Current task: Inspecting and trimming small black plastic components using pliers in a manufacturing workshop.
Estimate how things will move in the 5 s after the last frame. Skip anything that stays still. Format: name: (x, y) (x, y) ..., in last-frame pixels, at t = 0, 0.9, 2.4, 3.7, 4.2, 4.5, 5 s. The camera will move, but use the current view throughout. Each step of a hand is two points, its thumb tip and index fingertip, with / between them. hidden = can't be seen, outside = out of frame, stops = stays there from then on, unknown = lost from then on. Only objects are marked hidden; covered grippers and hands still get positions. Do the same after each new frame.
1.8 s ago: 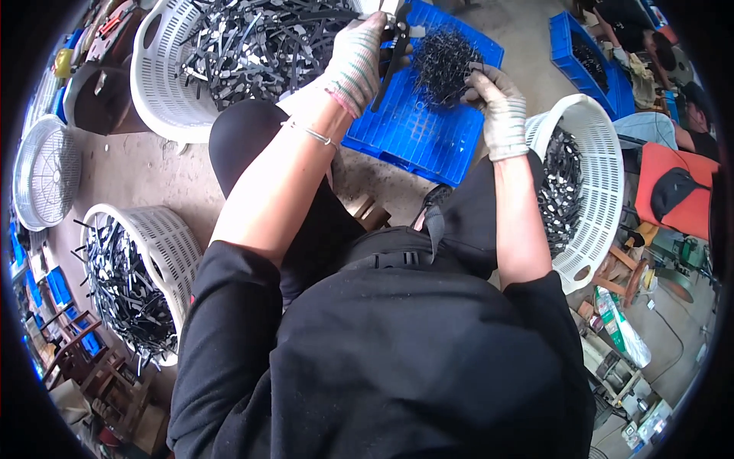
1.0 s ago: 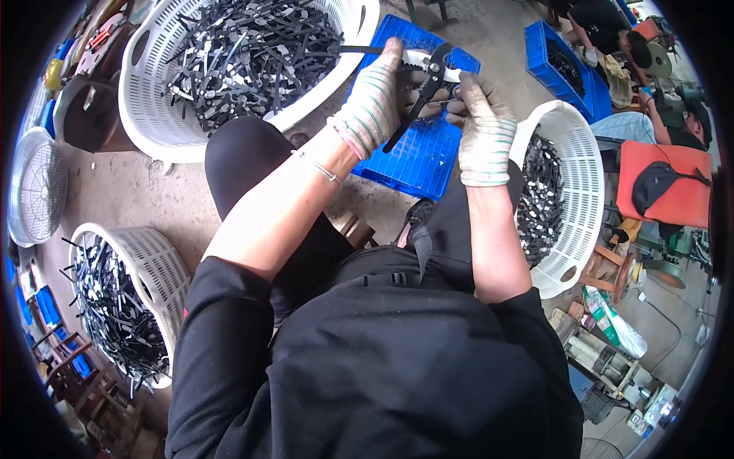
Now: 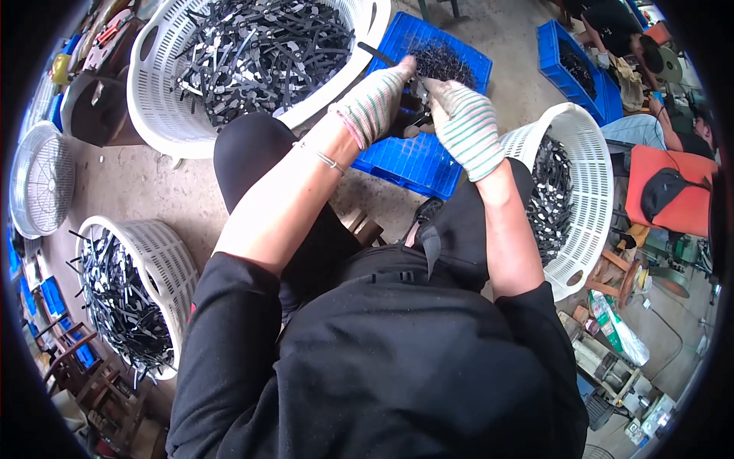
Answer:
black and silver pruning shears: hidden hidden (576, 124) (430, 46) (334, 14) (311, 1) (347, 18)
left hand: (414, 58)/(422, 78) (330, 32)/(345, 39) (470, 88)/(464, 87) (395, 37)/(409, 38) outside outside outside
right hand: (435, 94)/(428, 83) (560, 149)/(558, 145) (560, 148)/(553, 140) (434, 104)/(419, 119) (390, 67)/(388, 63) (393, 67)/(391, 65) (429, 44)/(434, 49)

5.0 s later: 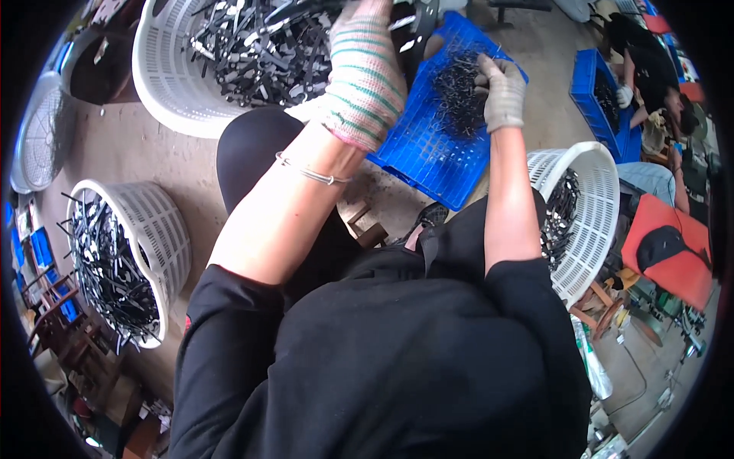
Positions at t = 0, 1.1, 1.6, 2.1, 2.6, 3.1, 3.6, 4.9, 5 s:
black and silver pruning shears: (415, 18) (451, 98) (442, 107) hidden hidden hidden hidden hidden hidden
left hand: outside (460, 69)/(468, 87) (455, 73)/(456, 90) outside (405, 23)/(418, 41) (448, 59)/(444, 70) (469, 83)/(470, 94) (493, 150)/(489, 156) (491, 155)/(489, 161)
right hand: (482, 59)/(485, 64) (475, 108)/(469, 99) (467, 112)/(458, 99) (554, 142)/(556, 135) (524, 210)/(523, 214) (522, 177)/(521, 183) (526, 185)/(522, 186) (502, 185)/(479, 173) (495, 192)/(480, 191)

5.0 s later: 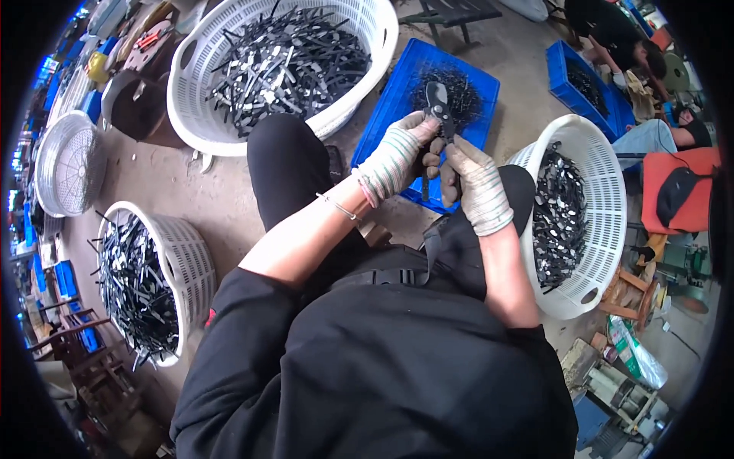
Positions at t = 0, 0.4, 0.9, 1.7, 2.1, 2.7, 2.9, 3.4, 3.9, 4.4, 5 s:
black and silver pruning shears: (442, 119) (445, 109) (404, 52) (385, 60) (398, 61) (382, 53) (384, 56) (378, 59) (385, 69) (397, 81) (413, 81)
small black wire spring: hidden hidden hidden hidden hidden hidden hidden (458, 124) (466, 128) (466, 103) (436, 94)
left hand: (437, 116)/(440, 124) (423, 119)/(412, 101) (403, 20)/(412, 28) (360, 24)/(383, 32) (384, 39)/(401, 51) (365, 35)/(383, 43) (369, 39)/(386, 46) (373, 42)/(383, 45) (381, 49)/(385, 55) (391, 55)/(403, 63) (421, 80)/(420, 74)
right hand: (451, 146)/(439, 150) (472, 128)/(457, 135) (503, 82)/(496, 93) (444, 135)/(449, 139) (450, 130)/(458, 137) (455, 127)/(455, 131) (461, 128)/(459, 134) (465, 124)/(462, 128) (467, 127)/(468, 134) (470, 92)/(470, 95) (443, 99)/(444, 91)

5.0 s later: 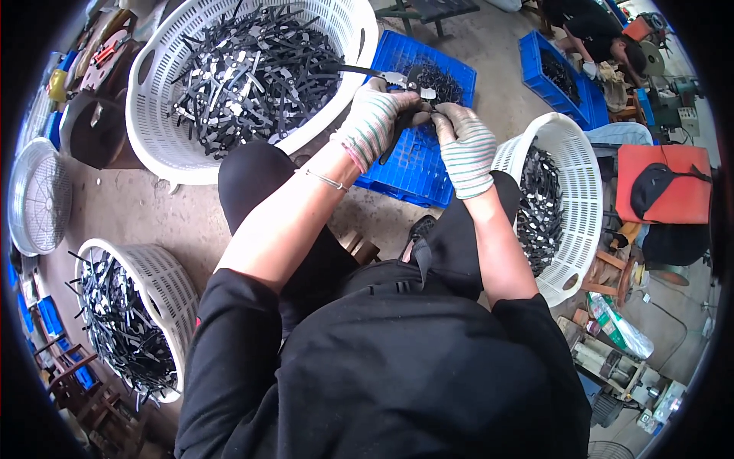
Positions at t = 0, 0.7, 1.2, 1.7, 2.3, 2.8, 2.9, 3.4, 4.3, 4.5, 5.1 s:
black and silver pruning shears: (407, 94) (419, 91) (414, 103) (403, 111) (387, 90) (289, 63) hidden hidden hidden hidden hidden
black and silver pruning shears: hidden hidden hidden hidden hidden hidden hidden hidden (540, 139) (470, 110) (458, 86)
left hand: (417, 94)/(414, 87) (387, 59)/(416, 77) (397, 73)/(410, 86) (407, 85)/(407, 95) (359, 60)/(389, 71) (271, 43)/(295, 43) (278, 50)/(302, 56) (363, 76)/(367, 85) (477, 130)/(484, 85) (451, 117)/(453, 112) (427, 92)/(432, 100)
right hand: (439, 115)/(441, 106) (452, 101)/(447, 105) (442, 105)/(443, 89) (422, 116)/(413, 104) (418, 108)/(413, 115) (454, 91)/(444, 93) (526, 121)/(519, 118) (510, 188)/(515, 195) (576, 157)/(567, 151) (516, 101)/(505, 96) (481, 128)/(462, 127)

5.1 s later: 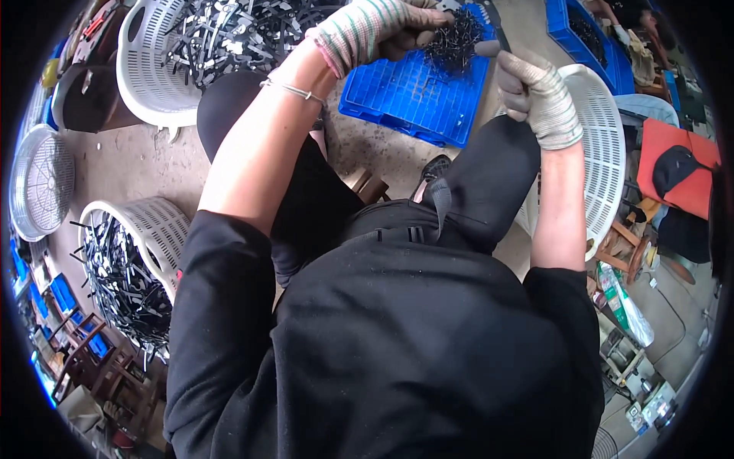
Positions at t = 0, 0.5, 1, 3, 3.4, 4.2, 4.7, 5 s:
black and silver pruning shears: (479, 9) (429, 8) (382, 12) (403, 41) hidden hidden hidden hidden
black and silver pruning shears: hidden hidden hidden hidden hidden hidden (612, 198) (596, 216)
left hand: (443, 12)/(448, 23) outside outside (400, 10)/(409, 22) outside (444, 89)/(457, 104) (515, 153)/(507, 156) (571, 165)/(570, 131)
right hand: (506, 56)/(483, 54) (454, 42)/(436, 49) (433, 100)/(432, 92) (420, 32)/(411, 24) (560, 97)/(569, 90) (530, 194)/(534, 192) (616, 213)/(618, 209) (618, 233)/(624, 226)

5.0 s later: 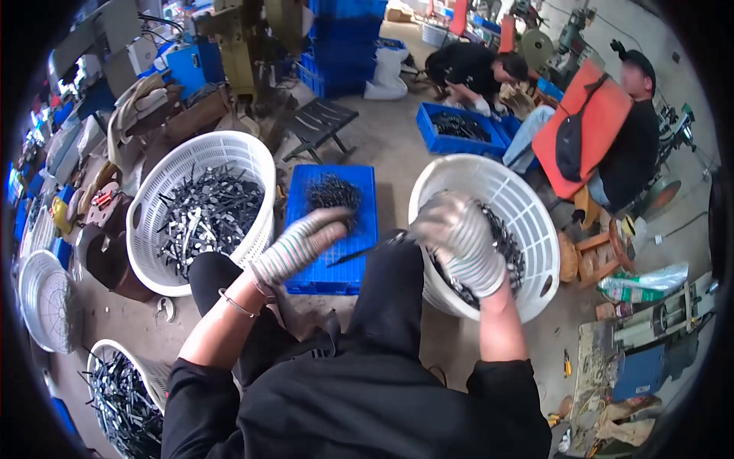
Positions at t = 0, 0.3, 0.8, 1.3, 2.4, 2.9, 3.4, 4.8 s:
black and silver pruning shears: (384, 243) (323, 232) (316, 215) (288, 208) (273, 197) (239, 193) (235, 193) (277, 197)
left hand: (341, 231)/(347, 215) (310, 239)/(319, 240) (304, 224)/(308, 220) (268, 221)/(272, 222) (248, 191)/(260, 190) (220, 191)/(235, 189) (214, 188)/(229, 192) (261, 187)/(274, 190)
right hand: (424, 238)/(419, 230) (359, 214)/(359, 192) (319, 239)/(313, 240) (311, 223)/(306, 234) (282, 216)/(280, 226) (325, 172)/(327, 167) (327, 170)/(329, 166) (328, 168)/(329, 175)

